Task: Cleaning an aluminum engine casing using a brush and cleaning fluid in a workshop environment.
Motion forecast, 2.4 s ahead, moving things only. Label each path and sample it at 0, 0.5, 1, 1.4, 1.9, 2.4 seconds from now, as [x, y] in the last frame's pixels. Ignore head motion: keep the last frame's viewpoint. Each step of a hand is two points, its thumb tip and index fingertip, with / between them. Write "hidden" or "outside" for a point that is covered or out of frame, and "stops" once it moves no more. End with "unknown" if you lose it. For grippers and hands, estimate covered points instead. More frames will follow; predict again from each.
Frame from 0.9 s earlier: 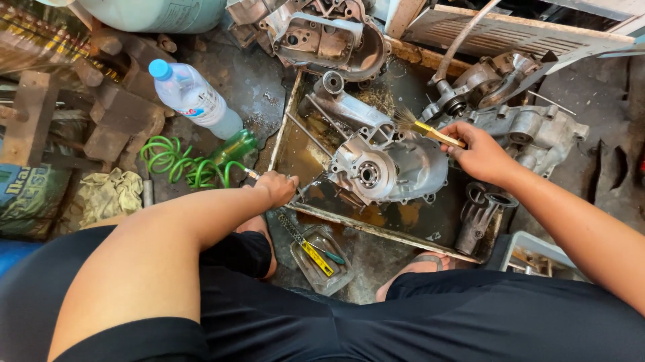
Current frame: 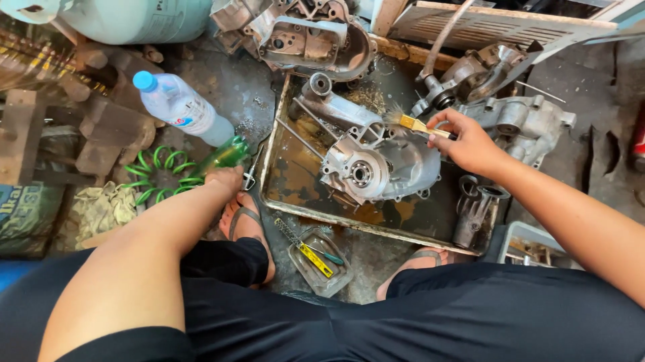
yellow-handled cleaning brush: [416, 126] [420, 148] [403, 149] [404, 153] [386, 175] [403, 152]
green coiled air hose: [161, 176] [169, 152] [169, 152] [169, 152] hidden hidden
left hand: [234, 176]/[234, 176] [271, 212]/[271, 202] [320, 185]/[343, 145] [321, 182]/[333, 154] [319, 160]/[311, 155] [318, 138]/[315, 131]
right hand: [433, 138]/[429, 126] [444, 155]/[437, 153] [425, 171]/[425, 169] [407, 159]/[406, 154] [386, 168]/[384, 175] [414, 139]/[410, 142]

